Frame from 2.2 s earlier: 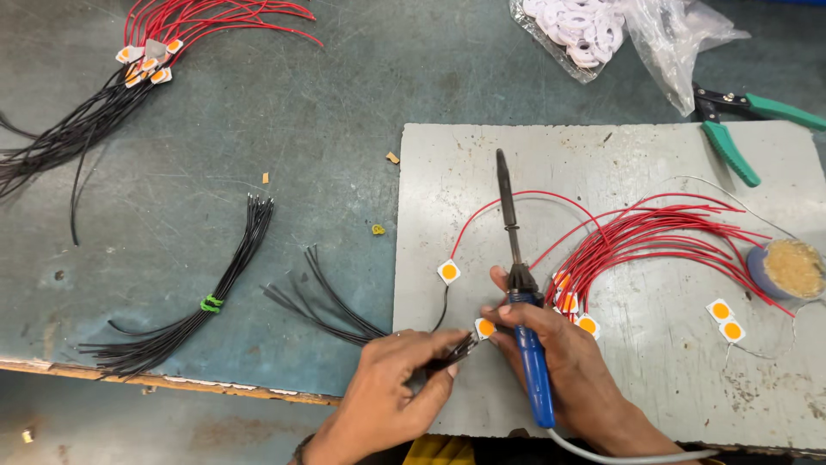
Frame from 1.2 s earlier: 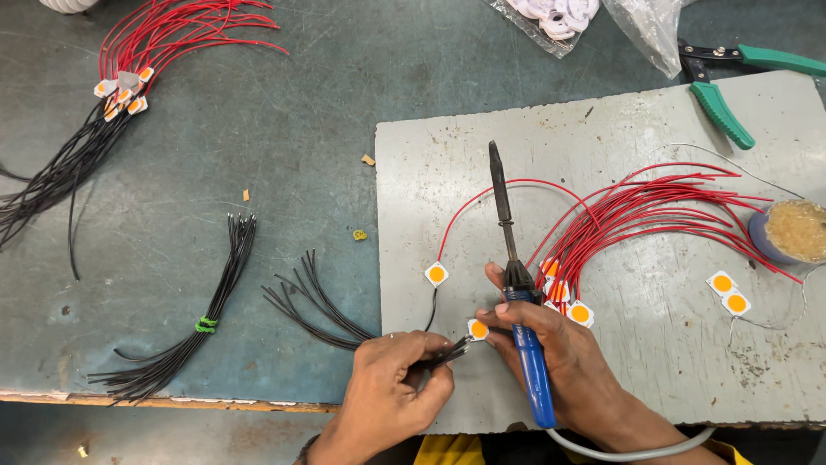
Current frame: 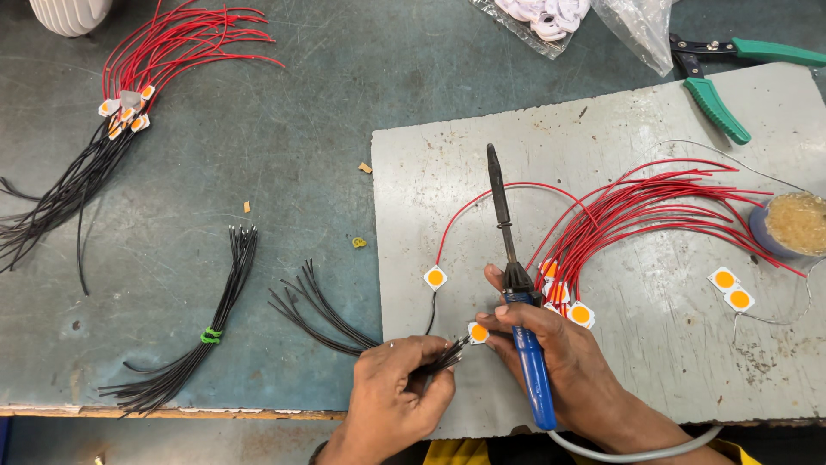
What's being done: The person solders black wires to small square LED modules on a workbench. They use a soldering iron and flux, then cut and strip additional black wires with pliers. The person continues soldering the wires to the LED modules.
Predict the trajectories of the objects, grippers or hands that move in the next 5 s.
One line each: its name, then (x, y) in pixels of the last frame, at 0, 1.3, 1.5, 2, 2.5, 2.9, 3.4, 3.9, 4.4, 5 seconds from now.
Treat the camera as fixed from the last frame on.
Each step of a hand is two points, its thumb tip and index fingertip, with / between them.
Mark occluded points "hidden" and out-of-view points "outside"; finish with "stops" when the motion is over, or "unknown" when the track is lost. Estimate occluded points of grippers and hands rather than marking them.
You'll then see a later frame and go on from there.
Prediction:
blue-handled soldering iron: (518, 282) (524, 296) (548, 308) (688, 364) (624, 366) (612, 379) (624, 385) (602, 393) (619, 391) (605, 389)
loose bunch of black wires: (356, 344) (373, 349) (371, 359) (382, 358) (391, 359) (389, 359) (388, 363) stops
square LED module with red wire: (479, 333) (487, 343) (487, 351) (488, 345) (491, 346) (491, 347) (491, 351) stops
left hand: (443, 368)/(443, 350) (468, 395)/(454, 383) (461, 395)/(446, 392) (461, 384)/(453, 386) (469, 383)/(461, 384) (469, 386)/(459, 387) (468, 391)/(461, 389) (470, 397)/(460, 396) (466, 396)/(457, 395) (464, 395)/(457, 394)
right hand: (492, 342)/(505, 309) (501, 351)/(512, 326) (529, 366)/(526, 339) (735, 377)/(715, 354) (662, 367)/(652, 350) (645, 398)/(637, 371) (669, 404)/(656, 377) (638, 415)/(632, 389) (660, 412)/(648, 387) (640, 411)/(633, 385)

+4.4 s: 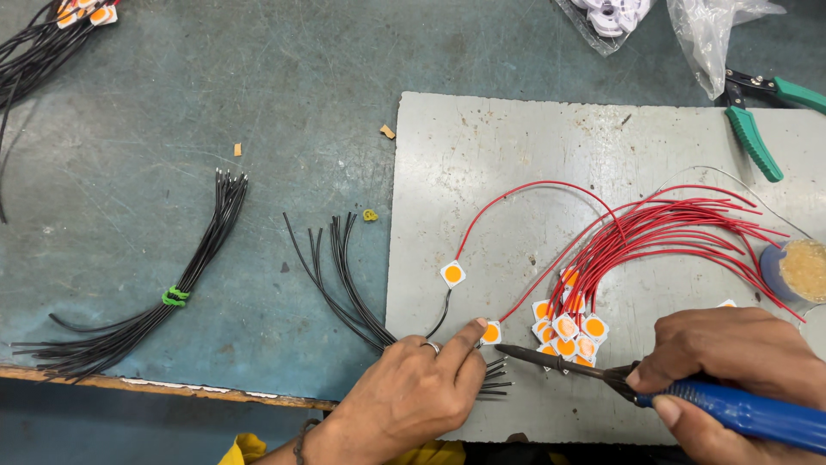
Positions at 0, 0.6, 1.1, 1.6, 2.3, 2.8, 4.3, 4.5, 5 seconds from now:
blue-handled soldering iron: (625, 380) (609, 377) (641, 374) (578, 308) (558, 313) (535, 319) (626, 426) stops
loose bunch of black wires: (374, 336) (373, 333) (377, 334) (344, 314) (382, 334) (374, 343) (383, 342) stops
square LED module with red wire: (490, 333) (491, 331) (491, 332) (477, 285) (485, 279) stops
square LED module with red wire: hidden hidden hidden hidden (521, 353) (493, 358) (501, 357) stops
left hand: (456, 371)/(448, 370) (454, 370)/(448, 368) (457, 370)/(450, 368) (451, 332)/(451, 306) (461, 393)/(470, 367) (470, 419)/(457, 393) (474, 399)/(459, 391) stops
right hand: (666, 404)/(655, 379) (645, 401)/(638, 375) (690, 396)/(669, 365) (573, 383)/(581, 350) (539, 366)/(548, 347) (507, 372)/(524, 352) (656, 432)/(648, 416) (669, 437)/(661, 426) (667, 437)/(659, 421)

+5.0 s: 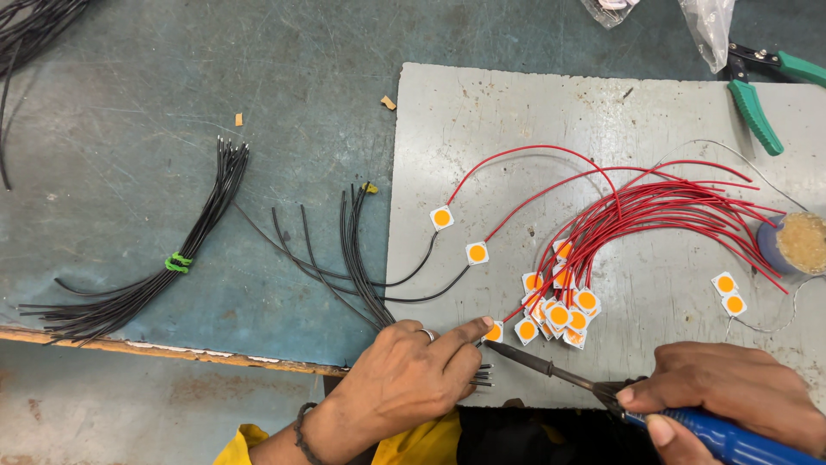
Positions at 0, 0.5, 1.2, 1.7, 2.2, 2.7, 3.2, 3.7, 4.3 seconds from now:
blue-handled soldering iron: (613, 394) (608, 393) (626, 326) (529, 301) (535, 294) (539, 303) (697, 388) (616, 403) (604, 406)
loose bunch of black wires: (379, 315) (378, 313) (375, 313) (352, 299) (370, 319) (373, 320) stops
square LED module with red wire: (493, 332) (492, 331) (491, 332) (492, 287) (485, 282) stops
left hand: (466, 377)/(453, 363) (468, 387)/(454, 361) (464, 381)/(454, 360) (462, 347)/(466, 323) (462, 377)/(470, 358) (465, 376)/(452, 366) (467, 369)/(458, 359) stops
right hand: (647, 403)/(640, 389) (646, 406)/(638, 388) (642, 398)/(632, 335) (506, 348)/(517, 325) (503, 350)/(526, 319) (517, 355)/(533, 330) (757, 429)/(737, 379) (644, 421)/(643, 403) (615, 431)/(618, 411)

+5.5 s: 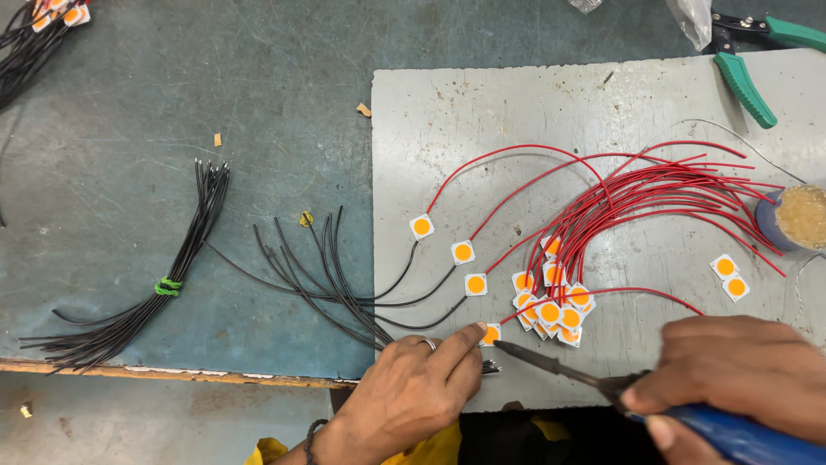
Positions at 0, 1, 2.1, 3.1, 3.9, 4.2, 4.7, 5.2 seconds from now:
blue-handled soldering iron: (622, 390) (651, 356) (559, 271) (531, 319) (699, 397) (643, 415) (628, 418) (639, 422)
square LED module with red wire: (489, 335) (489, 333) (456, 270) stops
square LED module with red wire: hidden hidden (539, 315) (493, 352) (495, 350) (498, 348) stops
left hand: (462, 373)/(458, 361) (467, 370)/(454, 360) (462, 375)/(471, 356) (461, 403)/(459, 388) (474, 401)/(455, 392) (473, 395)/(459, 387) (474, 394)/(462, 387) (476, 395)/(467, 385)
right hand: (642, 419)/(638, 399) (689, 385)/(674, 349) (548, 331)/(557, 304) (505, 367)/(519, 348) (696, 420)/(716, 380) (687, 434)/(674, 415) (662, 441)/(655, 424) (668, 444)/(662, 426)

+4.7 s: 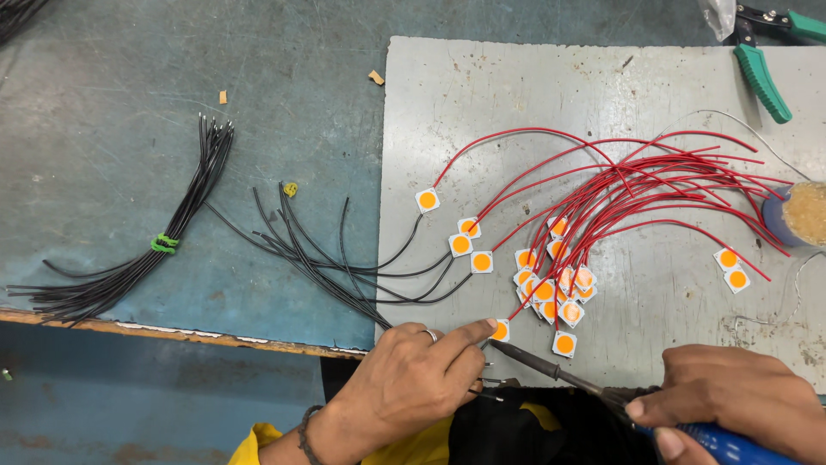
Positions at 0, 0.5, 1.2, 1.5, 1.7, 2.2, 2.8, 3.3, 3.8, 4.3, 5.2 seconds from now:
blue-handled soldering iron: (622, 402) (633, 406) (651, 404) (650, 405) (627, 405) (636, 407) (681, 400) (571, 333) (549, 306) (583, 326) (664, 399)
loose bunch of black wires: (369, 314) (370, 314) (370, 317) (370, 317) (370, 317) (370, 316) (370, 318) (349, 312) (381, 331) (378, 336) (389, 337)
square LED module with red wire: (499, 331) (500, 331) (502, 331) (502, 333) (503, 333) (503, 332) (503, 333) (492, 288) stops
square LED module with red wire: (564, 344) (564, 344) (564, 344) (564, 344) (564, 344) (564, 344) (564, 344) (560, 347) (516, 335) (513, 337) (520, 336)
left hand: (469, 373)/(459, 365) (471, 374)/(463, 364) (478, 384)/(464, 367) (477, 379)/(462, 367) (479, 387)/(464, 367) (480, 386)/(465, 367) (476, 386)/(464, 368) (450, 337)/(448, 317) (482, 377)/(484, 363) (486, 372)/(469, 374) (488, 370)/(478, 375)
right hand: (654, 425)/(649, 408) (660, 429)/(655, 411) (682, 428)/(674, 408) (680, 429)/(672, 408) (656, 424)/(649, 410) (670, 427)/(664, 412) (719, 427)/(689, 400) (580, 379)/(562, 363) (520, 350)/(535, 329) (569, 370)/(578, 344) (707, 419)/(700, 396)

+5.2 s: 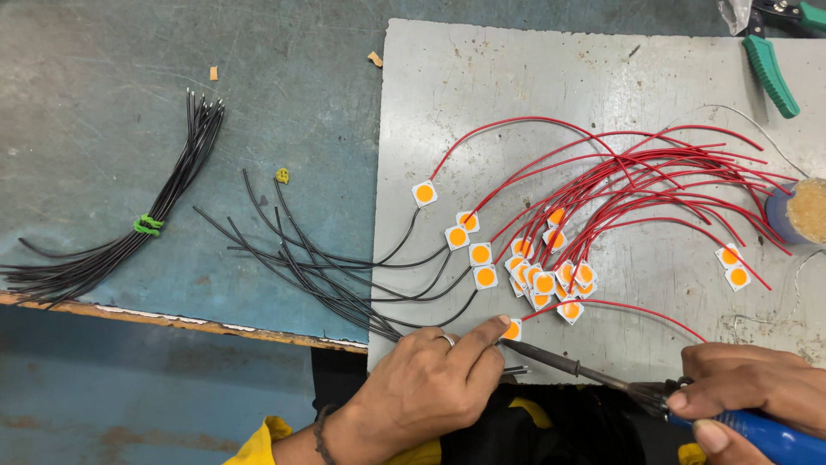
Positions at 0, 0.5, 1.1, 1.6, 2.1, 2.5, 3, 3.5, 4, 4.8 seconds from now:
blue-handled soldering iron: (652, 397) (645, 397) (655, 396) (675, 280) (571, 305) (552, 296) (562, 294) (649, 333) (672, 428) (640, 413)
loose bunch of black wires: (379, 327) (381, 327) (380, 326) (340, 311) (341, 308) (354, 318) (360, 321) (366, 326) (369, 327) (372, 328)
square LED module with red wire: (511, 329) (512, 330) (511, 330) (462, 300) (471, 253) (481, 241) stops
square LED module with red wire: (570, 310) (570, 310) (570, 310) (570, 310) (529, 322) (503, 335) stops
left hand: (478, 363)/(468, 367) (481, 364)/(468, 366) (483, 364)/(470, 366) (445, 323)/(441, 321) (451, 305)/(446, 290) (470, 348)/(467, 336) (482, 370)/(480, 355) (480, 384)/(458, 372) stops
right hand: (694, 417)/(688, 394) (685, 426)/(679, 405) (698, 423)/(691, 403) (656, 347)/(664, 323) (543, 340)/(548, 327) (517, 347)/(538, 325) (516, 344)/(550, 325) (636, 377)/(662, 361) (711, 461)/(702, 430) (678, 444)/(672, 422)

